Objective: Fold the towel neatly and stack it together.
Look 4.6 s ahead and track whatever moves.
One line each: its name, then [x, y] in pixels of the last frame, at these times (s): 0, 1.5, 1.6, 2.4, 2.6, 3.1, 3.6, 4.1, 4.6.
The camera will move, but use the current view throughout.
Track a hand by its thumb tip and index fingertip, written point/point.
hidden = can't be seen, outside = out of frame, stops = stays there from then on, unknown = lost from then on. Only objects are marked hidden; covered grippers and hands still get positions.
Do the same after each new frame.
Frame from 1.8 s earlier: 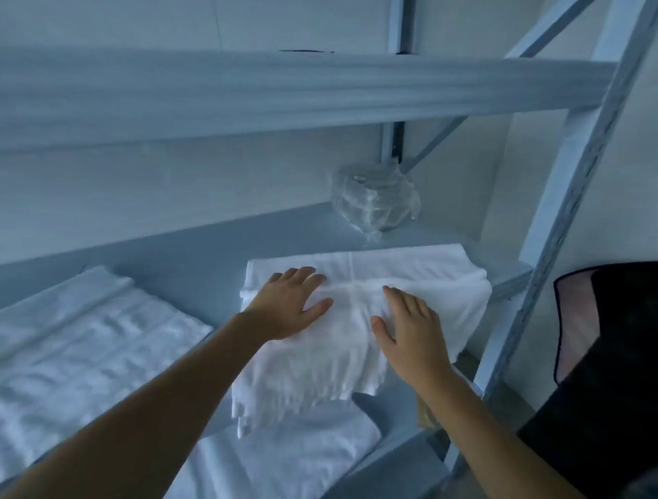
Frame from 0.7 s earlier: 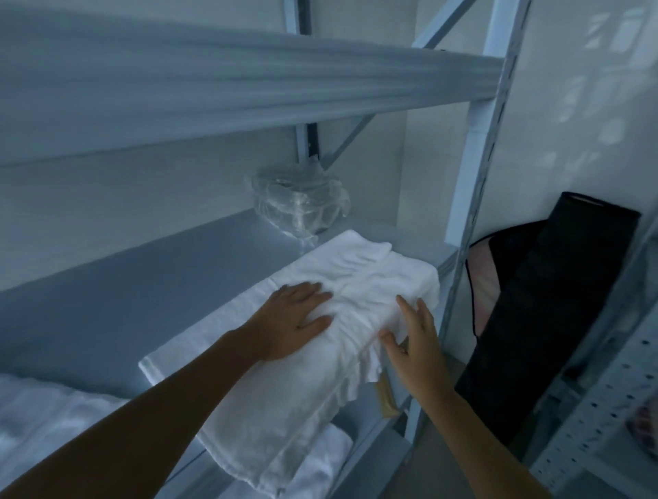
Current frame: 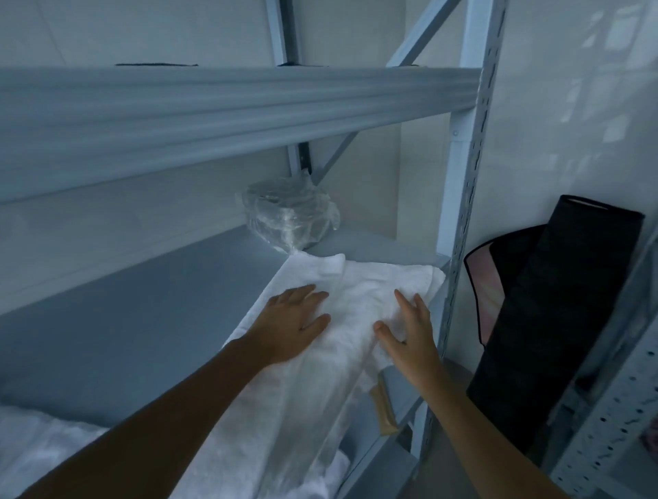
white towel: [314, 370] [290, 381] [283, 386] [291, 385] [302, 386] [302, 387] [255, 390] [275, 393] [265, 403]
left hand: [326, 316]/[326, 295] [256, 336]/[254, 319] [256, 335]/[256, 319] [312, 396]/[293, 398] [364, 402]/[313, 383] [318, 386]/[305, 370] [114, 489]/outside outside outside
right hand: [376, 323]/[396, 291] [288, 281]/[288, 245] [260, 291]/[269, 255] [303, 320]/[291, 296] [328, 336]/[301, 310] [336, 361]/[302, 361] [251, 324]/[259, 319] [156, 489]/[173, 477] [125, 430]/[161, 421]

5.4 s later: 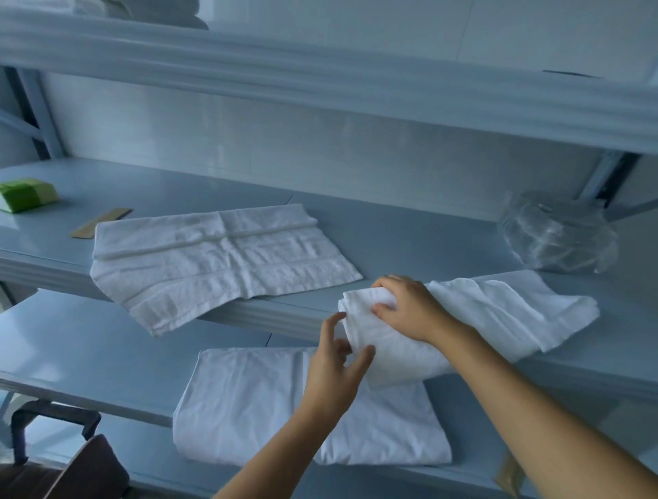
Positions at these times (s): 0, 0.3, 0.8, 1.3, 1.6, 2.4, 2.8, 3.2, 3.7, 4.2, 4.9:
white towel: [463, 321] [462, 307] [406, 301] [398, 303] [405, 303] [421, 300] [404, 302] [409, 303] [415, 300] [408, 301] [400, 302]
left hand: [373, 345]/[351, 315] [381, 306]/[355, 265] [304, 263]/[306, 231] [405, 270]/[397, 257] [434, 283]/[419, 266] [470, 262]/[455, 246] [485, 297]/[464, 285] [469, 281]/[450, 266] [454, 279]/[436, 258] [423, 291]/[396, 258] [403, 286]/[383, 260]
right hand: [373, 304]/[374, 295] [385, 267]/[391, 264] [365, 264]/[369, 248] [437, 286]/[447, 272] [466, 328]/[464, 283] [521, 283]/[536, 293] [514, 304]/[511, 290] [514, 297]/[504, 288] [519, 292]/[510, 278] [507, 295]/[498, 284] [508, 296]/[499, 280]

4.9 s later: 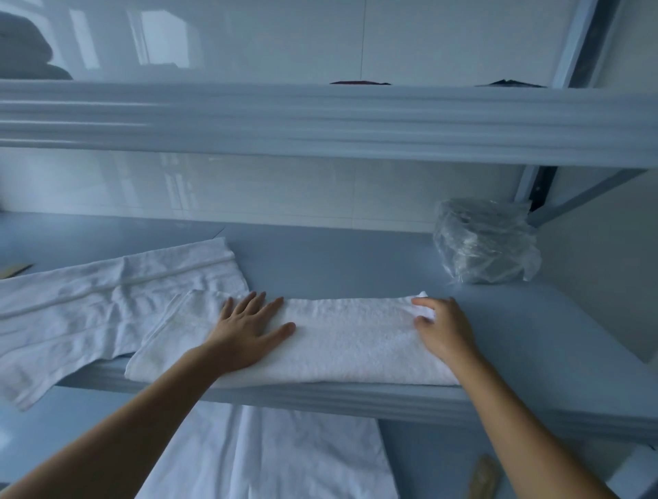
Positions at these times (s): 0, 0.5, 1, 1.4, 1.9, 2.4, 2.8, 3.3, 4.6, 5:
white towel: [298, 341] [298, 342] [303, 343] [306, 341] [299, 340] [299, 341] [295, 339] [245, 338] [227, 332] [301, 308]
left hand: [290, 324]/[281, 294] [280, 326]/[274, 296] [247, 329]/[241, 299] [293, 336]/[286, 304] [322, 350]/[309, 312] [321, 349]/[308, 315] [307, 344]/[300, 318] [203, 340]/[203, 319] [184, 332]/[184, 301] [262, 302]/[259, 274]
right hand: [421, 320]/[412, 303] [370, 320]/[378, 299] [321, 329]/[325, 302] [359, 334]/[365, 317] [403, 338]/[419, 319] [415, 342]/[419, 319] [417, 333]/[416, 322] [281, 296]/[267, 267] [246, 327]/[260, 299] [341, 299]/[336, 275]

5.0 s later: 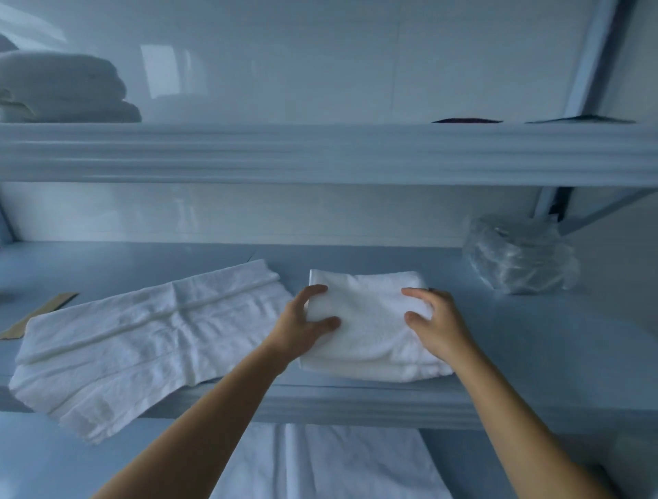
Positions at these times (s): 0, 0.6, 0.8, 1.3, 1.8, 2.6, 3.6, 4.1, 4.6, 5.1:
white towel: [370, 325] [436, 334] [434, 337] [423, 328] stops
white towel: [159, 334] [159, 334] [159, 334] [159, 334] [190, 336] [233, 345] [255, 351] [214, 343] [216, 341] [218, 345]
left hand: [338, 322]/[330, 294] [442, 323]/[420, 301] [433, 328]/[416, 302] [350, 319]/[336, 306] [141, 357]/[136, 338] [201, 343]/[207, 330] [224, 349]/[229, 330] [122, 347]/[132, 336] [95, 374]/[105, 346] [110, 370]/[117, 345]
right hand: [409, 315]/[401, 292] [461, 325]/[458, 303] [463, 325]/[459, 303] [380, 307]/[378, 290] [194, 354]/[202, 320] [264, 347]/[277, 328] [285, 347]/[290, 314] [171, 312]/[174, 286] [135, 356]/[128, 322] [151, 335]/[154, 308]

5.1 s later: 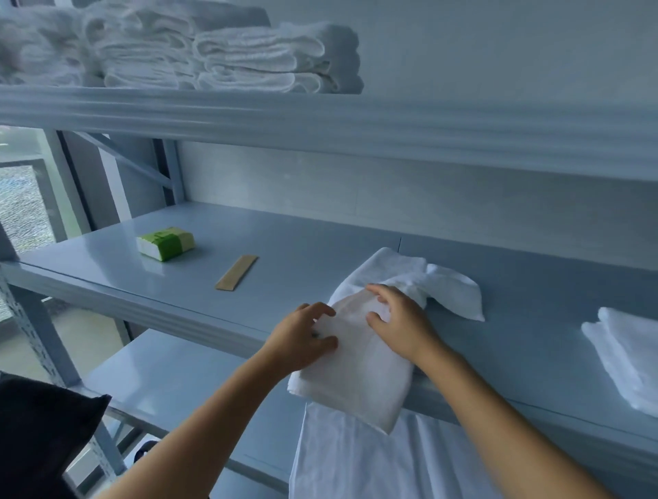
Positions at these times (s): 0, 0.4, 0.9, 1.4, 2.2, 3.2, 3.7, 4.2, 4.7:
white towel: [375, 329] [380, 328] [394, 324] [396, 313] [381, 312] [370, 314] [369, 313] [361, 322] [359, 330]
left hand: [332, 340]/[335, 317] [386, 301]/[386, 275] [412, 270]/[412, 275] [426, 280]/[414, 260] [376, 265]/[381, 254] [359, 278]/[364, 267] [354, 277]/[360, 266] [350, 273]/[345, 266] [341, 300]/[333, 278]
right hand: [369, 314]/[367, 287] [437, 304]/[448, 277] [462, 291]/[469, 281] [449, 279]/[479, 269] [414, 268]/[418, 240] [391, 260]/[388, 254] [381, 254]/[370, 248] [369, 261]/[372, 254] [361, 282]/[366, 279]

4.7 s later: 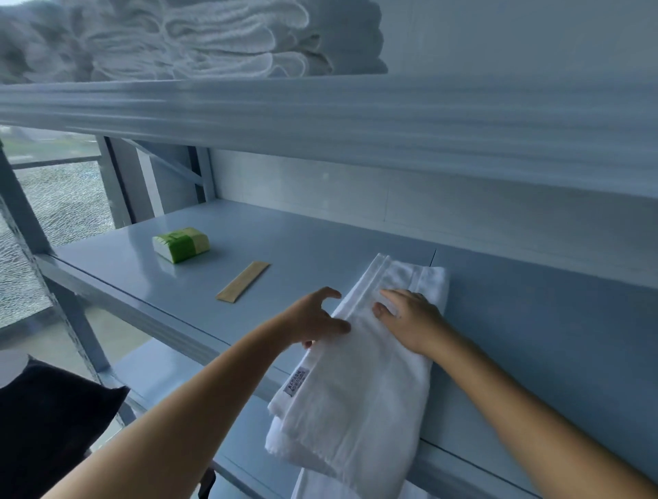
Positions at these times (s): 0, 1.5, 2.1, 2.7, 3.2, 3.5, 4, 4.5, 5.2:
white towel: [362, 370] [325, 344] [303, 353] [315, 338] [380, 327] [385, 328] [382, 327] [395, 320] [384, 321]
left hand: [348, 326]/[343, 298] [253, 320]/[245, 294] [206, 381]/[181, 347] [212, 327]/[193, 283] [442, 302]/[408, 250] [424, 356]/[408, 297] [384, 299]/[367, 276] [367, 276]/[360, 254] [363, 312]/[355, 290]
right hand: [374, 305]/[384, 300] [331, 348]/[338, 323] [288, 358]/[298, 329] [322, 350]/[327, 325] [448, 318]/[450, 294] [457, 309]/[444, 322] [431, 334]/[431, 315] [450, 305]/[440, 291] [429, 317]/[426, 299]

